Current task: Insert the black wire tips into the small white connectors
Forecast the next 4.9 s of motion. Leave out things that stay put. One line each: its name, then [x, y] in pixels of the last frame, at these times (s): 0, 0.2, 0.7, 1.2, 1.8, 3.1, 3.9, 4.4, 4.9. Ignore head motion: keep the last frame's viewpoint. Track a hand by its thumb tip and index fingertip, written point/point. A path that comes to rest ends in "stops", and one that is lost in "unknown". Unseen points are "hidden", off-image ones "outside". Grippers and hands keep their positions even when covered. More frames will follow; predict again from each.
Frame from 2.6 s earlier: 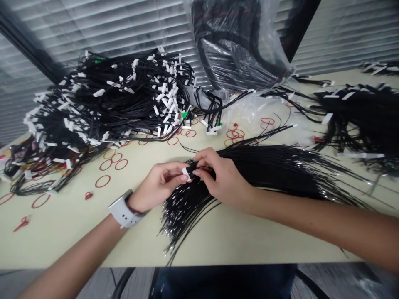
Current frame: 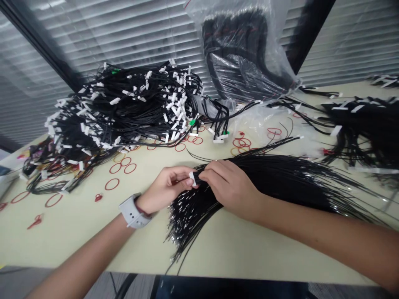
left hand: [197, 181]/[200, 179] [195, 177]/[197, 176] [191, 174]/[192, 175] [191, 176]/[193, 174] [192, 177]/[193, 176] [193, 177]/[194, 178] [188, 183]/[197, 178] [185, 184]/[199, 178] [193, 178]/[199, 176]
right hand: [208, 177]/[203, 182] [206, 185]/[202, 187] [210, 188]/[207, 191] [209, 173]/[207, 175] [210, 174]/[207, 177] [211, 176]/[207, 179] [209, 179]/[205, 181] stops

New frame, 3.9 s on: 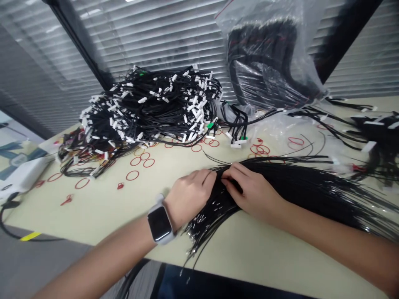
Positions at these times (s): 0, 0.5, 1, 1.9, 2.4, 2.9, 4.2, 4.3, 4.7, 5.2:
left hand: [207, 182]/[215, 178] [204, 181]/[217, 178] [212, 177]/[218, 176] [214, 180]/[218, 177] [211, 171]/[214, 169] [210, 171]/[212, 169] [211, 174]/[213, 173] [211, 174]/[214, 173] [214, 179]/[216, 177] [211, 174]/[213, 174]
right hand: [227, 180]/[223, 181] [226, 179]/[222, 182] [226, 177]/[222, 182] [227, 180]/[223, 183] [224, 194]/[226, 191] [232, 185]/[231, 193] [231, 177]/[230, 185] [231, 177]/[230, 186] [229, 180]/[228, 188] [226, 181]/[218, 173]

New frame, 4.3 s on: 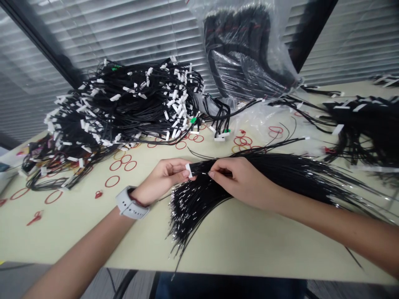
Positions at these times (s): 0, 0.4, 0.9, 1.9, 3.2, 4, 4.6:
left hand: [194, 172]/[196, 171] [196, 177]/[199, 175] [193, 172]/[196, 172] [195, 174]/[197, 174] [198, 176]/[201, 174] [196, 178]/[200, 176] [197, 180]/[199, 180]
right hand: [213, 174]/[213, 182] [211, 177]/[211, 184] [208, 178]/[200, 171] [210, 174]/[203, 173] [212, 175]/[203, 171] [210, 179]/[200, 171] [211, 180]/[198, 169]

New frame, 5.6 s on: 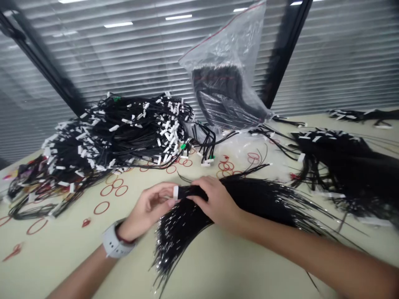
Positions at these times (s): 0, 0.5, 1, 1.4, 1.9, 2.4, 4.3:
black wire harness with white connector: [185, 192] [214, 155] [225, 143] [225, 145] [219, 151] [225, 147] hidden
left hand: [176, 199]/[180, 189] [223, 192]/[214, 176] [224, 182]/[221, 185] [221, 185]/[219, 183] [168, 214]/[163, 215] [218, 175]/[218, 173] [249, 219]/[232, 174]
right hand: [191, 195]/[190, 187] [210, 166]/[213, 166] [219, 151]/[218, 150] [219, 150]/[217, 150] [213, 158]/[213, 156] [217, 152]/[228, 157] unknown

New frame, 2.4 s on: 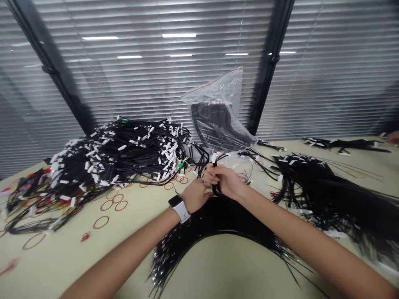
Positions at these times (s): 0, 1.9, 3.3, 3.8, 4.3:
black wire harness with white connector: [215, 169] hidden [218, 181] hidden hidden
left hand: [211, 192]/[211, 190] [237, 231]/[223, 191] [171, 192]/[170, 185] [158, 170]/[159, 167] [157, 186]/[162, 184]

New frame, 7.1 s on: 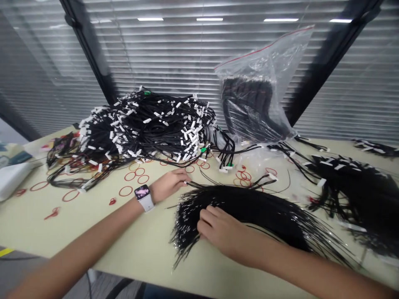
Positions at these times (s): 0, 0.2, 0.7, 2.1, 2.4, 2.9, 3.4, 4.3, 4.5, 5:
thin black cable with white connectors: [240, 188] [240, 189] [239, 188] [234, 179] [234, 179] [234, 180] [234, 181] [240, 182] [237, 179] [236, 184]
single black wire with metal tip: hidden hidden [209, 195] [208, 188] [208, 188] [208, 190] [207, 192] [205, 195] [211, 186] [204, 192]
left hand: [190, 182]/[193, 183] [192, 183]/[196, 185] [192, 186]/[191, 187] [194, 183]/[193, 185] [194, 184]/[192, 186] [194, 184]/[192, 187] [194, 184]/[193, 187] [200, 194]/[200, 196] [199, 190]/[199, 193] [195, 191]/[196, 192]
right hand: [210, 230]/[205, 235] [210, 214]/[207, 221] [208, 196]/[207, 203] [209, 188]/[209, 194] [209, 188]/[210, 196] [208, 189]/[208, 196] [207, 191]/[208, 199] [206, 196]/[204, 200] [213, 189]/[210, 192] [206, 192]/[204, 196]

